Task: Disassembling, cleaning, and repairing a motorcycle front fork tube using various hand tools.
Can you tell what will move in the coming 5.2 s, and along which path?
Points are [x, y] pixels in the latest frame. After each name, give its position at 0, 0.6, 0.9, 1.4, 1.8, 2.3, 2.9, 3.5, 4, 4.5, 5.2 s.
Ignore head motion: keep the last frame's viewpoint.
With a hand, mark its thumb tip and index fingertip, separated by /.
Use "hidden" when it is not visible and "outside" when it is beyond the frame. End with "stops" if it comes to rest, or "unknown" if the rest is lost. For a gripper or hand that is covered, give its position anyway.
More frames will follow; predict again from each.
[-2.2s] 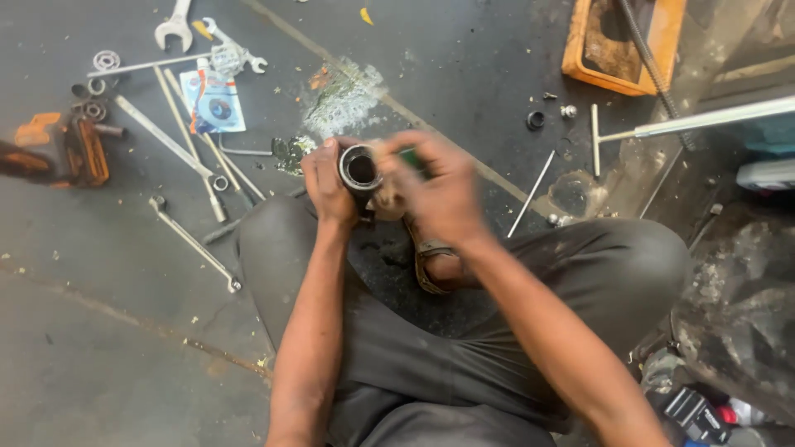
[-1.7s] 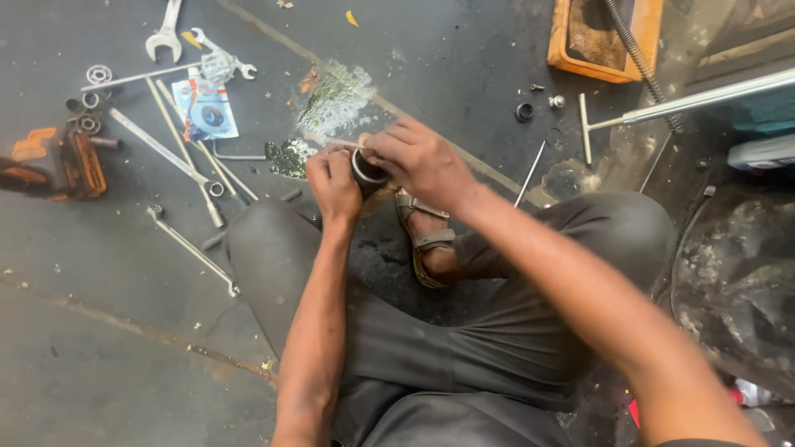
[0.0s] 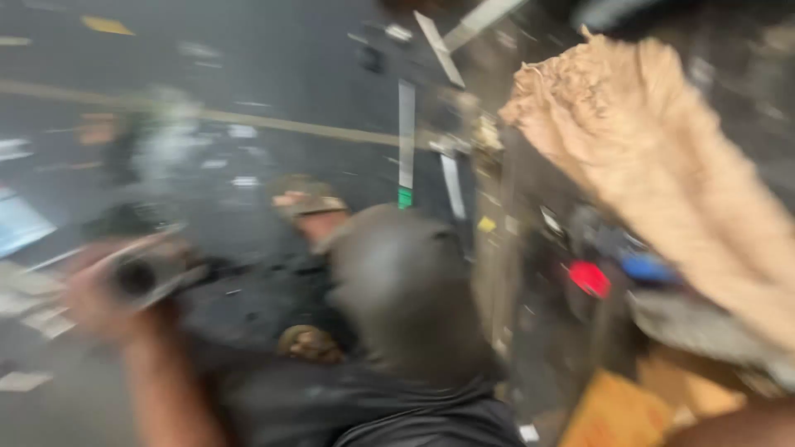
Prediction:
black motorcycle fork tube: [149, 273] [195, 352] [266, 299] outside outside [228, 359] [230, 358] [224, 368] [212, 392] [235, 358] [229, 377]
beige cloth rag: [646, 168] [476, 227] [420, 263] stops
long green-handled screwdriver: [406, 155] [406, 155] [469, 212] [283, 278] [196, 309] [263, 371] [239, 350] [244, 351] [252, 341] [248, 388] [249, 437]
left hand: [157, 256]/[159, 244] [166, 311]/[208, 280] [227, 289]/[253, 269] outside outside [226, 383]/[223, 366] [229, 377]/[229, 361] [226, 386]/[225, 367] [216, 384]/[193, 391] [231, 346]/[218, 361] [235, 362]/[215, 382]
right hand: [728, 218]/[715, 188] [483, 216]/[495, 205] [463, 179]/[471, 169] [436, 231]/[426, 197] [293, 283]/[252, 239] [311, 439]/[276, 396] outside outside outside outside/[242, 429] outside/[289, 426]

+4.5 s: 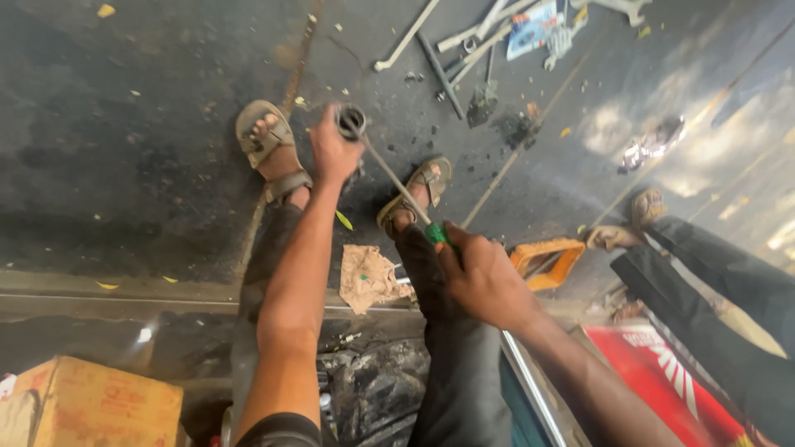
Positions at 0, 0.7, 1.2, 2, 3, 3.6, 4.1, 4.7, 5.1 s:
black motorcycle fork tube: [350, 125] [334, 115] [291, 52] [317, 43] [315, 25] [309, 29] [327, 21] [322, 28] [319, 20]
long green-handled screwdriver: [404, 192] [387, 207] [345, 171] [338, 150] [386, 108] [392, 116] [414, 106] [405, 104] [405, 94]
left hand: [370, 130]/[353, 107] [352, 128]/[333, 99] [319, 66]/[296, 28] [337, 60]/[322, 21] [326, 49]/outside [331, 68]/outside [350, 42]/outside [349, 43]/[310, 5] [333, 40]/outside
right hand: [446, 245]/[449, 233] [427, 293]/[427, 265] [374, 275]/[386, 234] [355, 252]/[372, 222] [430, 187]/[438, 167] [450, 191]/[447, 183] [473, 163]/[476, 177] [467, 163]/[467, 161] [464, 132]/[465, 133]

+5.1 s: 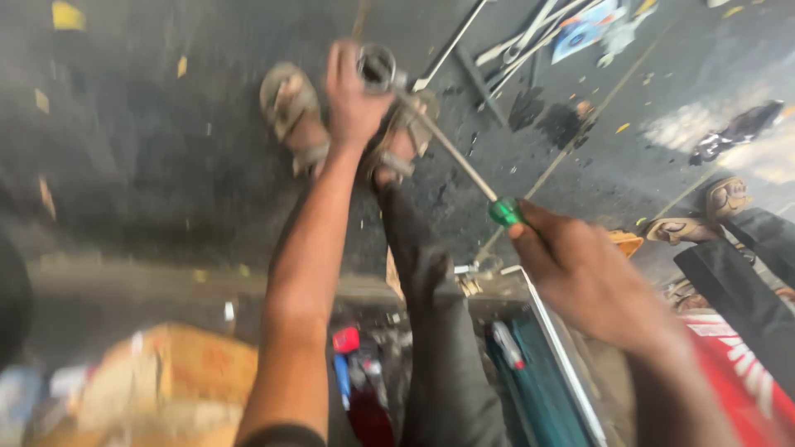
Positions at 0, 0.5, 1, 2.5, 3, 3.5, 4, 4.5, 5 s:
black motorcycle fork tube: [376, 71] [371, 73] [366, 96] [398, 221] [412, 224] [382, 213] [351, 183] [348, 182] [394, 152]
beige cloth rag: [394, 273] [394, 273] [394, 273] [431, 276] [432, 307] [406, 117] [407, 74] [405, 61] [411, 58]
long green-handled screwdriver: [460, 161] [454, 149] [461, 185] [474, 319] [507, 336] [447, 139] [453, 113] stops
left hand: [389, 85]/[353, 49] [392, 87]/[368, 55] [388, 107]/[371, 75] [390, 250]/[401, 227] [411, 247]/[414, 230] [393, 239]/[383, 226] [364, 214]/[348, 190] [348, 217]/[330, 190] [413, 175]/[393, 151]
right hand: [514, 224]/[515, 209] [515, 210]/[519, 217] [506, 278]/[520, 269] [419, 324]/[418, 321] [421, 350]/[421, 343] [413, 194]/[416, 183] [419, 156]/[430, 155] [384, 92]/[392, 72] [387, 94]/[397, 93]

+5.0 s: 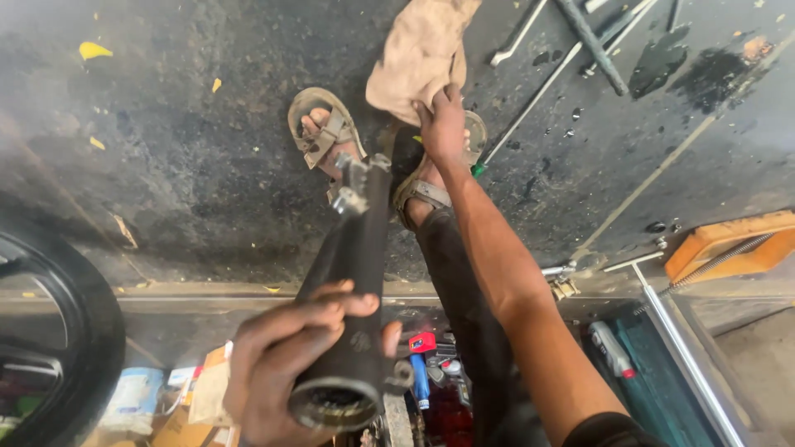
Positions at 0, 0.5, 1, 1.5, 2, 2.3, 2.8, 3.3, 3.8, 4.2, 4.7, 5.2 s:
black motorcycle fork tube: [350, 298] [414, 139] [414, 120] [427, 137] [434, 133] [432, 135] [426, 144] [389, 68] [363, 33] [375, 39] [369, 28] [353, 8]
beige cloth rag: [420, 56] [411, 48] [406, 58] [397, 106] [390, 70] [381, 72] [366, 93] stops
long green-handled screwdriver: [524, 114] [524, 114] [524, 114] [524, 114] [524, 114] [524, 114] [498, 118] [534, 265] [526, 325] [485, 274] [478, 212] [435, 220]
left hand: [401, 334]/[337, 313] [445, 154]/[425, 121] [442, 119]/[424, 90] [459, 152]/[432, 121] [471, 141]/[439, 111] [459, 140]/[435, 116] [451, 134]/[435, 109] [417, 89]/[390, 43] [399, 48]/outside [408, 44]/[364, 8] [413, 40]/[364, 4] [385, 23]/outside
right hand: [415, 103]/[431, 97] [409, 112]/[419, 100] [411, 115]/[414, 101] [399, 109]/[397, 65] [411, 76]/[412, 43] [411, 84]/[411, 48] [449, 177]/[468, 176] [536, 343]/[530, 331] outside/[639, 427] outside/[617, 412] outside/[613, 351] [509, 446]/[527, 346]

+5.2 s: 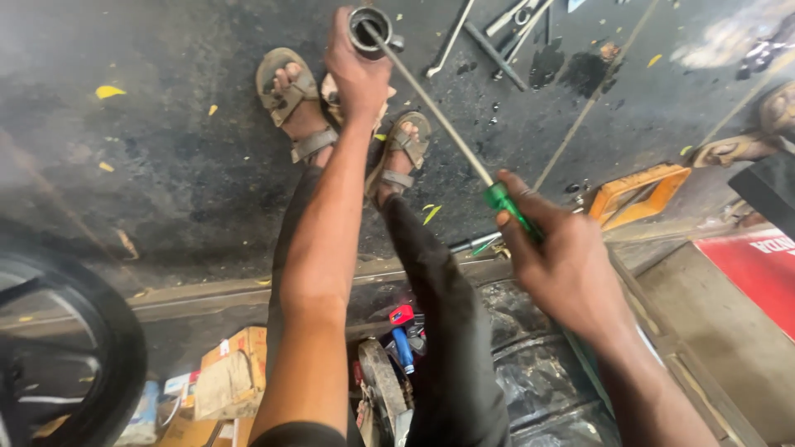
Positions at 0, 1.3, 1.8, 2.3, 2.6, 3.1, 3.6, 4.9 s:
long green-handled screwdriver: [450, 130] [448, 117] [443, 115] [447, 39] [444, 53] [444, 63] [434, 91] [498, 205]
left hand: [387, 41]/[365, 22] [377, 35]/[354, 29] [378, 31]/[350, 23] [379, 40]/[352, 28] [383, 35]/[353, 30] [385, 34]/[356, 29] [384, 33]/[357, 30] [383, 54]/[345, 17]
right hand: [502, 220]/[503, 179] [503, 171]/[500, 134] [491, 174]/[484, 136] [513, 90]/[500, 64] [517, 108]/[506, 73] [514, 126]/[504, 86] [496, 174]/[488, 128] [492, 198]/[486, 160]

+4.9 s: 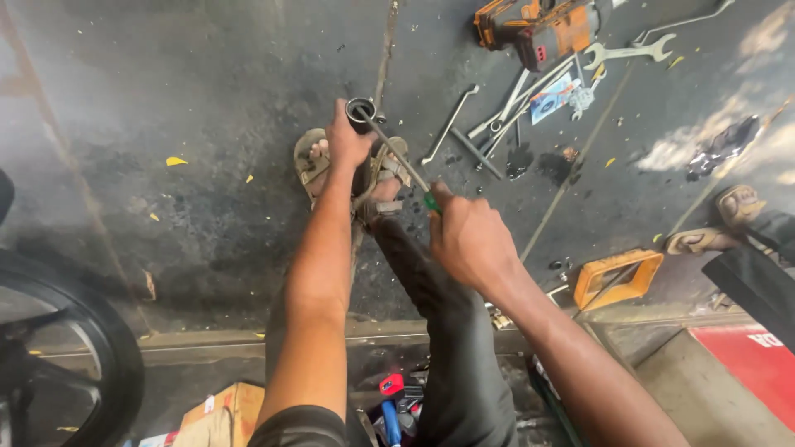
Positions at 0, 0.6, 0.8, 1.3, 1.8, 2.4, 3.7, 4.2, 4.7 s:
black motorcycle fork tube: [360, 114] [360, 99] [371, 100] [382, 123] [367, 107] [368, 106] [371, 109] stops
long green-handled screwdriver: [404, 164] [446, 148] [434, 137] [420, 159] [409, 145] [400, 135] [409, 137] [400, 158] [402, 152]
left hand: [378, 129]/[351, 102] [373, 117]/[360, 93] [380, 114]/[361, 92] [385, 140]/[376, 104] [383, 113]/[365, 88] [381, 110]/[366, 90] [383, 118]/[373, 95] stops
right hand: [439, 213]/[437, 189] [480, 215]/[489, 185] [474, 205]/[485, 174] [464, 208]/[471, 185] [450, 203]/[453, 171] [431, 180]/[435, 158] [442, 168]/[442, 151] [425, 210]/[431, 183] [432, 201]/[434, 173]

